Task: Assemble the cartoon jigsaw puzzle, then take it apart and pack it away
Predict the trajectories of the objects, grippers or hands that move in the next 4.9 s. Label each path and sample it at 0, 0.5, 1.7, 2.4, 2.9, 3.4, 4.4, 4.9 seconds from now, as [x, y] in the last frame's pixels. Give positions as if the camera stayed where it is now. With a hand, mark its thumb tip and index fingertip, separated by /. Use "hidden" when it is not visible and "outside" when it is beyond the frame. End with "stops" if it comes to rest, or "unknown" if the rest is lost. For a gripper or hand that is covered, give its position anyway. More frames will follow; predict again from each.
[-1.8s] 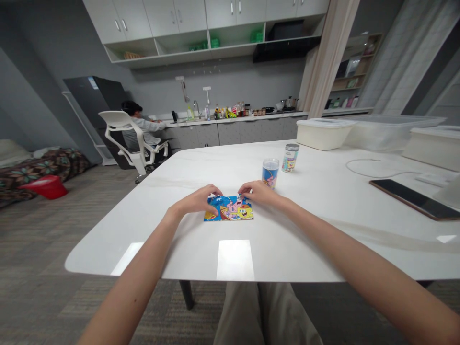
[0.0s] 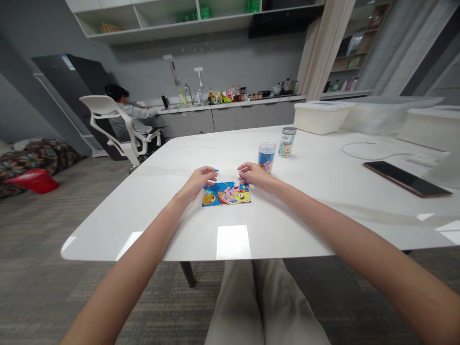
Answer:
blue jigsaw piece: [216, 171] [206, 170] [205, 178] [205, 179] hidden hidden hidden hidden
left hand: [220, 174]/[216, 173] [206, 175]/[203, 172] [202, 178]/[206, 178] [205, 179]/[206, 178] [221, 180]/[221, 179] [224, 183]/[226, 181] [232, 181]/[230, 180] [232, 182]/[230, 181]
right hand: [240, 177]/[238, 170] [245, 172]/[241, 166] [243, 178]/[236, 177] [250, 183]/[243, 180] [245, 181]/[241, 182] [239, 177]/[237, 178] [232, 180]/[229, 176] [231, 178]/[229, 177]

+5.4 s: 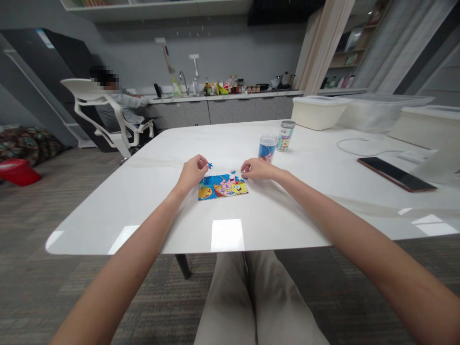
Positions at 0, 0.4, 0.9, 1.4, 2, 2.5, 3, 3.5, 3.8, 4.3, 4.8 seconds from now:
cartoon jigsaw puzzle: [223, 187] [223, 187] [223, 187] [228, 189] [230, 191] stops
left hand: [208, 166]/[207, 166] [203, 170]/[203, 172] [205, 180]/[204, 179] [211, 183]/[209, 179] [213, 174]/[213, 175] [209, 176]/[209, 176] [204, 178]/[205, 180] [218, 185]/[216, 181] [220, 187]/[219, 182] [220, 187]/[220, 182] [218, 190]/[218, 181]
right hand: [244, 174]/[241, 172] [245, 170]/[239, 171] [246, 171]/[238, 171] [232, 172]/[227, 170] [225, 183]/[219, 183] [224, 184]/[219, 183] [225, 182]/[222, 182] [225, 183]/[223, 183] [223, 186]/[222, 183] stops

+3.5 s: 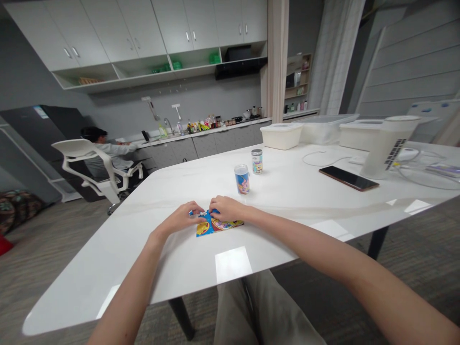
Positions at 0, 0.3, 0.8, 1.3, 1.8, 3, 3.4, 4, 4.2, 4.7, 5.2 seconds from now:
left hand: [205, 218]/[204, 214] [207, 220]/[207, 215] [207, 220]/[208, 215] [207, 223]/[206, 214] [204, 215]/[206, 216] [207, 210]/[206, 214] [205, 209]/[205, 211] [192, 210]/[192, 212] [191, 216]/[191, 217] [203, 224]/[202, 219] [201, 221]/[199, 217]
right hand: [213, 215]/[211, 215] [211, 218]/[211, 215] [211, 218]/[209, 215] [211, 219]/[208, 218] [211, 219]/[208, 219] [211, 219]/[209, 220] [212, 218]/[211, 220] [216, 207]/[213, 208] [219, 203]/[216, 205] [214, 213]/[208, 213] [211, 220]/[206, 221]

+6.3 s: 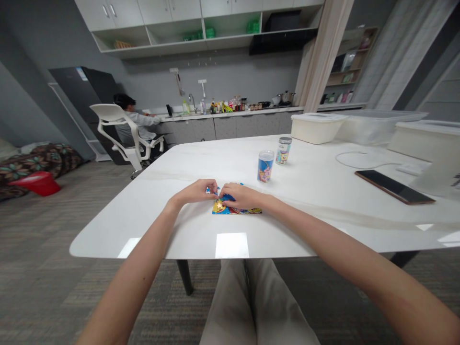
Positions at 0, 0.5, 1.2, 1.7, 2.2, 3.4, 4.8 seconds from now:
left hand: [218, 198]/[216, 195] [219, 195]/[216, 194] [218, 198]/[220, 198] [219, 197]/[221, 195] [217, 188]/[217, 188] [217, 206]/[216, 202] [216, 202]/[216, 200]

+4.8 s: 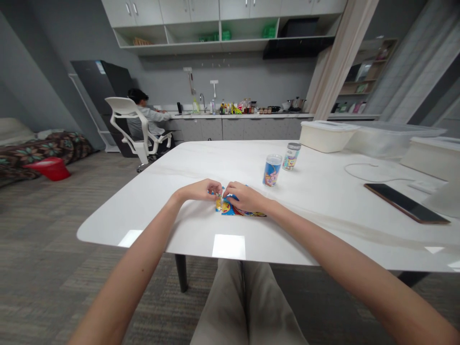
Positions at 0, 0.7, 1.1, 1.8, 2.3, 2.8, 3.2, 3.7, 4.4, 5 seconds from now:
yellow and blue jigsaw piece: [219, 199] [223, 194] [224, 195] [224, 195] [225, 189] [223, 188] [223, 190] [223, 189] [224, 190] [226, 192]
left hand: [220, 201]/[220, 199] [223, 192]/[221, 189] [225, 192]/[222, 188] [227, 193]/[223, 191] [224, 188]/[219, 187] [224, 188]/[218, 186] [224, 189]/[218, 187] [223, 188]/[218, 187] [225, 190]/[220, 188] [218, 191]/[217, 181]
right hand: [229, 199]/[225, 200] [226, 199]/[228, 202] [231, 190]/[226, 190] [237, 188]/[229, 183] [236, 195]/[227, 197] [235, 195]/[225, 192] [241, 188]/[235, 183] [239, 191]/[230, 186] [232, 193]/[226, 188] [235, 185]/[231, 186]

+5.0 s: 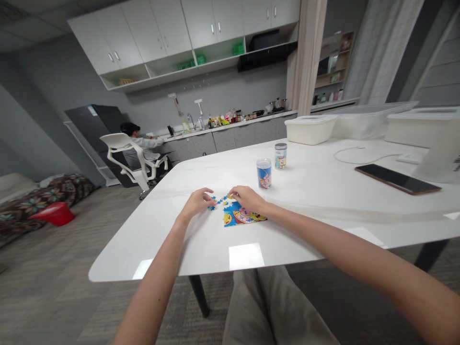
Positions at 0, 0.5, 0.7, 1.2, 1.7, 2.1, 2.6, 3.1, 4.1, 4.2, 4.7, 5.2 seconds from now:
left hand: [217, 203]/[215, 194] [216, 200]/[216, 200] [218, 202]/[220, 198] [224, 203]/[221, 194] [224, 203]/[221, 193] [214, 194]/[216, 187] [209, 190]/[210, 184] [204, 189]/[211, 185] [212, 202]/[208, 192] [213, 203]/[208, 192] [207, 202]/[206, 192] [211, 203]/[206, 194]
right hand: [233, 195]/[229, 196] [238, 200]/[229, 203] [237, 203]/[226, 200] [226, 205]/[223, 204] [227, 204]/[225, 203] [232, 203]/[229, 200] [232, 202]/[229, 200] [229, 200]/[230, 198] [227, 204]/[224, 203] stops

